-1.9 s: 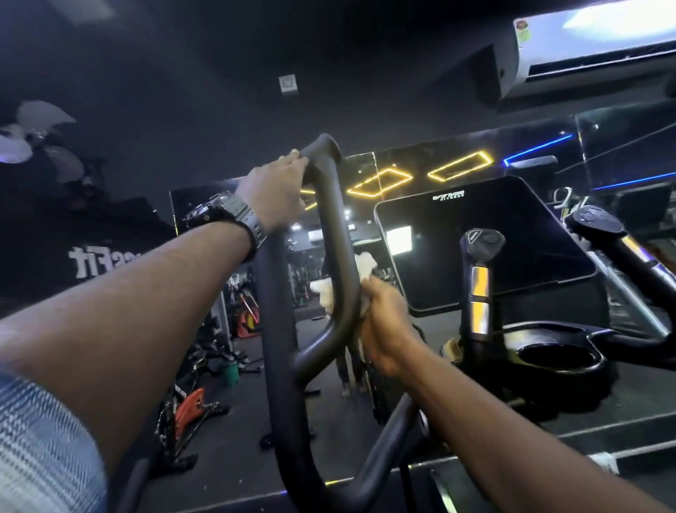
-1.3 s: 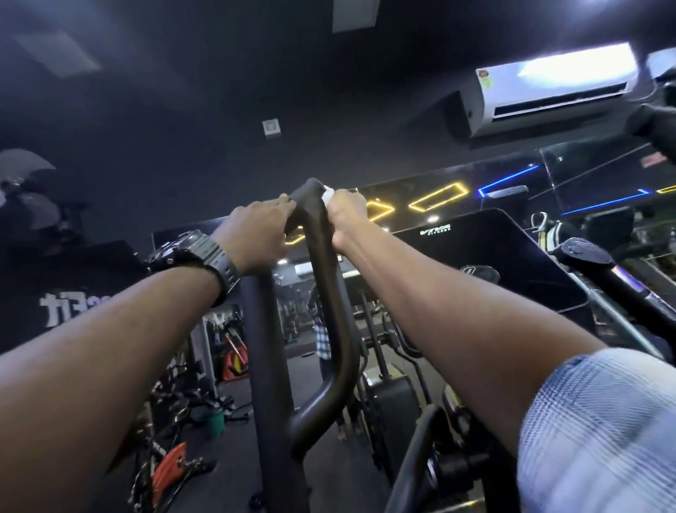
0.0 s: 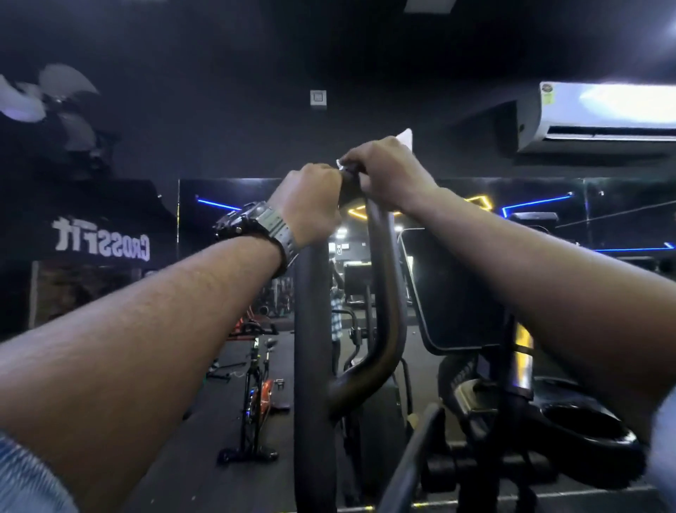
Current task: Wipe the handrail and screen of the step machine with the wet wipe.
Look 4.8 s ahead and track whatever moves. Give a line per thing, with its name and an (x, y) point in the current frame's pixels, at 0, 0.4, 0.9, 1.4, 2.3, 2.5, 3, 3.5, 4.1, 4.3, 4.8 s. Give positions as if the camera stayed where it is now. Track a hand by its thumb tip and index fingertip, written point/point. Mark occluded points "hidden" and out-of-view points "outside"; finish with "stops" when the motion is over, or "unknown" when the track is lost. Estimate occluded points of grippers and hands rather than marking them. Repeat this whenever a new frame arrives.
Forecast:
white wet wipe: (402, 140) (394, 151) (362, 164) (329, 179) (320, 195) (324, 198) (324, 203) (314, 205) (297, 213) (301, 247) (310, 228)
left hand: (334, 198)/(337, 188) (334, 198)/(324, 190) (328, 201)/(319, 196) (330, 199)/(319, 190) (315, 202)/(310, 201) (313, 206)/(307, 206) (314, 220)/(304, 219) (311, 240)/(283, 206) (296, 222)/(309, 205) (298, 235)/(300, 234) (288, 227)/(295, 224)
right hand: (356, 173)/(342, 169) (352, 179)/(334, 171) (350, 193)/(327, 172) (334, 175)/(325, 180) (321, 193)/(310, 187) (343, 208)/(319, 184) (344, 214)/(316, 179) (328, 208)/(305, 182) (307, 227)/(303, 210) (317, 275)/(303, 259) (338, 232)/(327, 223)

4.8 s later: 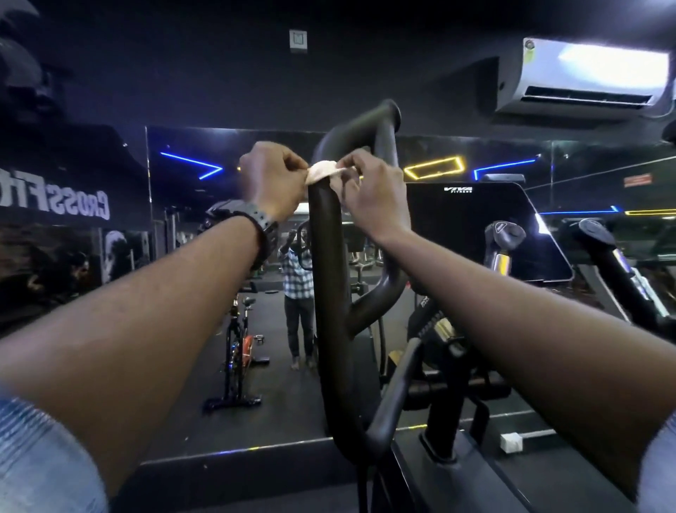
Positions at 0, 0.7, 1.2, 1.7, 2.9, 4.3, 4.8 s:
white wet wipe: (323, 171) (324, 186) (315, 207) (328, 273) (323, 328) (361, 462) (373, 455)
left hand: (302, 170)/(308, 168) (313, 214)/(318, 183) (307, 215)/(313, 217) (321, 286)/(318, 285) (321, 330)/(320, 338) (334, 375)/(343, 400) (318, 387)/(349, 402)
right hand: (351, 176)/(340, 166) (337, 198)/(341, 197) (320, 217)/(317, 194) (333, 285)/(333, 279) (344, 352)/(337, 339) (372, 448)/(358, 426) (377, 435)/(359, 432)

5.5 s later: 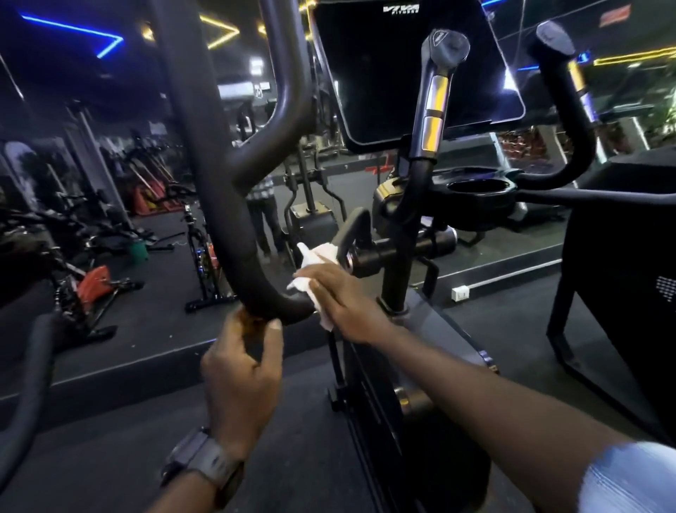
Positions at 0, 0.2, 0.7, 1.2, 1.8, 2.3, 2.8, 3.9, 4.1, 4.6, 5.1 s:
white wet wipe: (317, 271) (327, 255) (320, 257) (330, 240) (351, 248) (297, 343) (235, 304) outside (200, 9) outside outside
left hand: (274, 318)/(265, 309) (269, 316)/(263, 303) (314, 323)/(315, 313) (343, 275)/(333, 270) (352, 244)/(335, 244) (314, 272)/(311, 275) (214, 285)/(255, 268) (177, 36)/outside outside outside outside
right hand: (313, 282)/(299, 283) (322, 258)/(311, 271) (319, 270)/(310, 276) (331, 245)/(320, 254) (341, 239)/(322, 241) (299, 302)/(277, 310) (216, 313)/(244, 257) (181, 86)/outside (203, 98)/(183, 53) outside outside

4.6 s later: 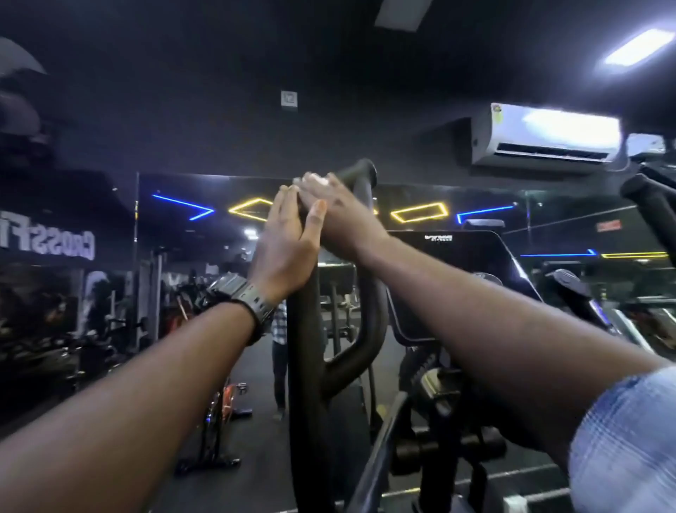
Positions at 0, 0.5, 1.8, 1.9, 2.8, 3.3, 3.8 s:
white wet wipe: (316, 182) (369, 203) (384, 283) (382, 274) (388, 313) (445, 316) (415, 298)
left hand: (321, 201)/(306, 192) (349, 190)/(337, 195) (386, 231)/(359, 174) (387, 232)/(360, 175) (385, 225)/(365, 178) (438, 255)/(437, 270) (397, 324)/(402, 327)
right hand: (306, 210)/(295, 189) (382, 213)/(369, 207) (389, 292)/(370, 293) (392, 282)/(377, 281) (391, 307)/(388, 324) (432, 287)/(432, 290) (410, 292)/(406, 288)

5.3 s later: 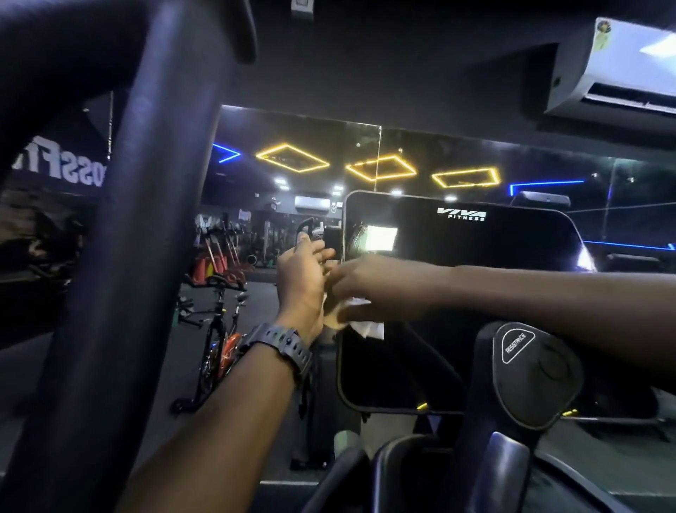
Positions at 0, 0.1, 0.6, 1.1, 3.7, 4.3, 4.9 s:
white wet wipe: (357, 317) (359, 301) (358, 270) (362, 206) (397, 389) (384, 269) (397, 227)
left hand: (302, 235)/(329, 243) (308, 237)/(335, 246) (315, 224)/(340, 241) (341, 226)/(346, 248) (334, 234)/(349, 266) (347, 217)/(347, 261) (362, 198)/(364, 233)
right hand: (341, 318)/(326, 312) (347, 294)/(330, 290) (355, 269)/(341, 260) (369, 207)/(360, 199) (420, 403)/(434, 388) (399, 284)/(391, 275) (417, 255)/(415, 248)

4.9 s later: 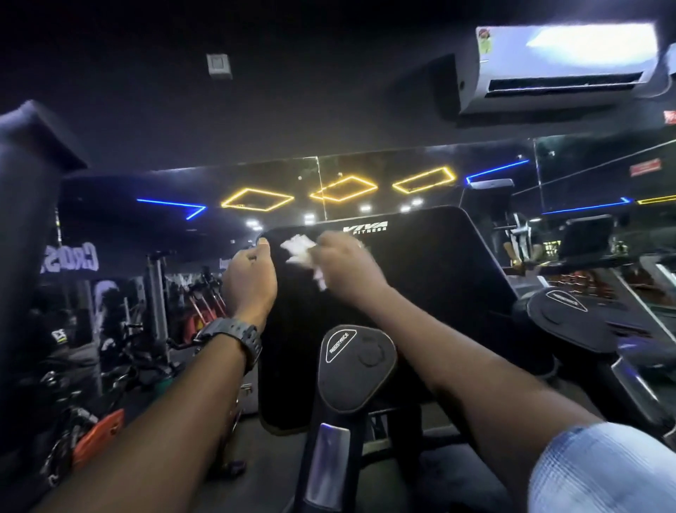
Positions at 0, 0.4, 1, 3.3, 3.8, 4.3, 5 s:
white wet wipe: (304, 255) (290, 231) (402, 208) (543, 352) (538, 376) (390, 367) (455, 316)
left hand: (259, 238)/(268, 268) (258, 221)/(270, 248) (299, 210)/(289, 240) (337, 223)/(301, 242) (335, 225)/(301, 240) (339, 222)/(303, 233) (341, 217)/(306, 241)
right hand: (328, 275)/(325, 269) (311, 248)/(301, 241) (419, 217)/(414, 213) (541, 348)/(544, 356) (539, 388)/(542, 371) (368, 414)/(360, 401) (466, 329)/(456, 315)

